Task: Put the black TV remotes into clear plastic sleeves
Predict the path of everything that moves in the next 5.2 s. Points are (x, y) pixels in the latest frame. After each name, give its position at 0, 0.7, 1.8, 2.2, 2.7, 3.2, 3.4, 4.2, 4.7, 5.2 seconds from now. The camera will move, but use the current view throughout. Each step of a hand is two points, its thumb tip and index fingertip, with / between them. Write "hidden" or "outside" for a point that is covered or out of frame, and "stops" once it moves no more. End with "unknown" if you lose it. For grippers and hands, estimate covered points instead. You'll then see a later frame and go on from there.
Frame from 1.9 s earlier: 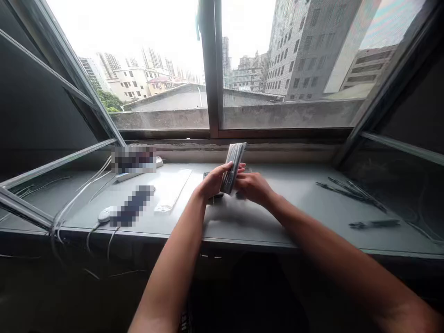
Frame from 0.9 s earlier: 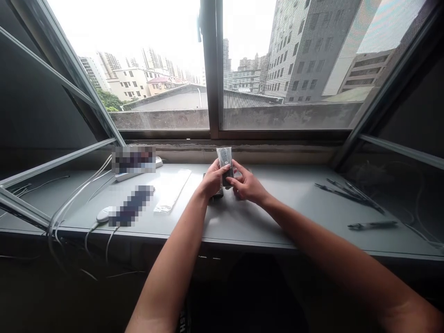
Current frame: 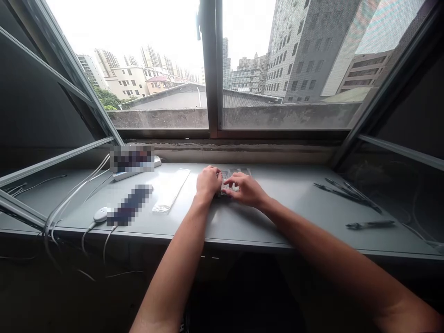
clear plastic sleeve: (171, 191) (171, 191) (170, 192) (175, 180) (228, 161) (217, 161) (211, 164) (204, 163) (208, 165) (209, 165)
left hand: (220, 173)/(222, 174) (203, 169)/(197, 175) (199, 168)/(193, 170) (197, 164)/(186, 151) (227, 164)/(223, 148) (195, 151)/(206, 148) (216, 157)/(224, 156) (213, 158)/(214, 156) (217, 160)/(218, 159) (217, 161)/(216, 158)
right hand: (224, 191)/(224, 187) (222, 194)/(220, 189) (224, 191)/(222, 189) (224, 191)/(222, 188) (224, 182)/(228, 161) (238, 169)/(230, 162) (237, 173)/(224, 165) (236, 175)/(223, 165) (232, 178)/(217, 171) (232, 178)/(219, 170)

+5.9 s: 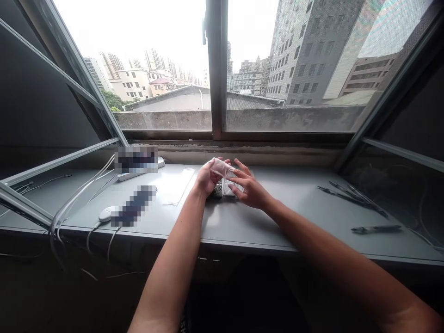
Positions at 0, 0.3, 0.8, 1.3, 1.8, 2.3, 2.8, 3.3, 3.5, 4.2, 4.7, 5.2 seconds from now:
clear plastic sleeve: (223, 169) (230, 173) (217, 171) (213, 175) (212, 175) (206, 168) (208, 167) (203, 174) (203, 175) (206, 167) (201, 171) (202, 171)
left hand: (218, 159)/(223, 159) (224, 164)/(231, 163) (205, 162)/(211, 158) (193, 165)/(199, 159) (189, 166)/(196, 160) (205, 159)/(205, 160) (210, 159)/(209, 159) (187, 165)/(190, 163) (186, 169)/(187, 163) (206, 159)/(205, 159) (189, 163)/(190, 164) (191, 162)/(192, 164)
right hand: (231, 187)/(221, 178) (230, 189)/(222, 172) (227, 194)/(219, 176) (226, 199)/(218, 187) (226, 198)/(218, 188) (224, 197)/(217, 173) (223, 196)/(217, 172) (225, 197)/(216, 175) (225, 198)/(214, 181) (221, 197)/(215, 173) (217, 200)/(214, 185) (217, 193)/(211, 184)

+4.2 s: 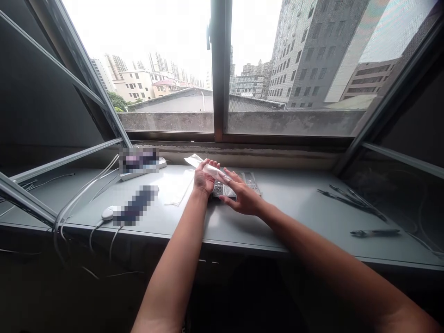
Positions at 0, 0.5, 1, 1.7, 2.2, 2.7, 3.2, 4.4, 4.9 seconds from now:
black TV remote: (218, 189) (218, 189) (218, 185) (231, 175) (246, 170) (243, 178) (239, 178) (236, 174) (236, 181)
left hand: (208, 161)/(207, 160) (191, 164)/(192, 165) (193, 164)/(194, 165) (193, 163)/(194, 165) (198, 163)/(197, 164) stops
right hand: (222, 198)/(216, 174) (218, 201)/(216, 186) (218, 194)/(212, 185) (235, 175)/(237, 171) (242, 176)/(243, 171) (242, 172)/(237, 172) (241, 171)/(235, 175) (235, 178)/(235, 171) (231, 184)/(231, 178)

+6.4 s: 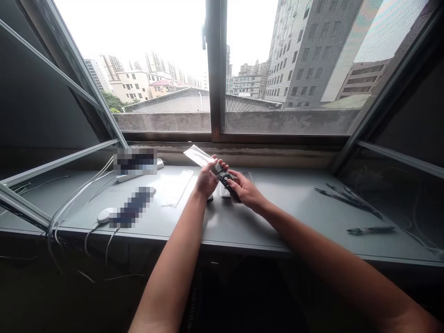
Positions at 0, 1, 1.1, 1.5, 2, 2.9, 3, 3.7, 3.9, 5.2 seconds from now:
black TV remote: (225, 179) (221, 167) (223, 165) (231, 164) (214, 179) (224, 167) (223, 168) (215, 171) stops
clear plastic sleeve: (205, 160) (208, 148) (211, 146) (228, 148) (204, 168) (224, 166) (222, 166) (217, 172) stops
left hand: (216, 161)/(214, 156) (229, 166)/(229, 159) (225, 163)/(225, 156) (230, 168)/(229, 164) (203, 157)/(203, 150) (233, 168)/(234, 165) (228, 164)/(232, 162) (211, 159)/(214, 154) (210, 159)/(212, 154) (214, 161)/(216, 158)
right hand: (227, 180)/(226, 172) (226, 182)/(228, 180) (227, 182)/(228, 180) (227, 181)/(228, 175) (220, 201)/(216, 192) (226, 189)/(228, 189) (228, 191)/(229, 192) (227, 184)/(235, 191) (225, 187)/(231, 191) (230, 183)/(236, 190)

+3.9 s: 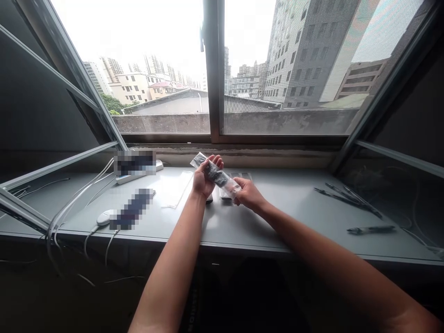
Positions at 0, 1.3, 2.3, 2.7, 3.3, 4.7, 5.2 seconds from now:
black TV remote: (214, 172) (218, 172) (223, 175) (221, 177) (225, 180) (232, 174) (225, 170)
clear plastic sleeve: (216, 173) (219, 173) (222, 173) (221, 174) (225, 178) (232, 172) (225, 168)
left hand: (209, 160)/(211, 155) (213, 162)/(215, 159) (224, 165)/(228, 160) (223, 165)/(228, 162) (228, 169)/(235, 168) (233, 175)/(243, 175) (228, 168)/(234, 165)
right hand: (224, 189)/(230, 192) (229, 184)/(235, 191) (222, 192)/(221, 202) (221, 197)/(218, 208) (219, 204)/(218, 211) unknown

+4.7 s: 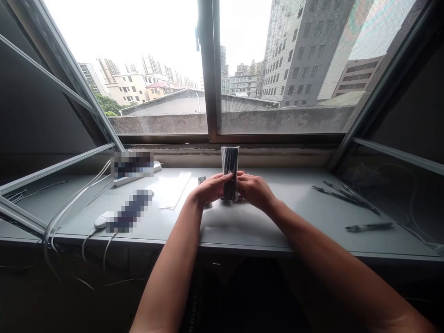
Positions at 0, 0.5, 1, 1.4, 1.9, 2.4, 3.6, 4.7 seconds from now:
black TV remote: (230, 174) (223, 170) (221, 177) (217, 181) (209, 183) (213, 186) stops
clear plastic sleeve: (230, 172) (223, 169) (221, 175) (216, 179) (209, 181) (213, 185) (212, 189) (212, 189)
clear plastic sleeve: (175, 190) (175, 190) (175, 190) (175, 190) (175, 190) (175, 190) (173, 189) (201, 158)
left hand: (231, 175)/(241, 175) (226, 168)/(232, 165) (227, 171)/(227, 166) (221, 176)/(220, 171) (215, 180)/(213, 176) (219, 186)/(217, 173) (200, 176)/(199, 181) (205, 160)/(202, 152)

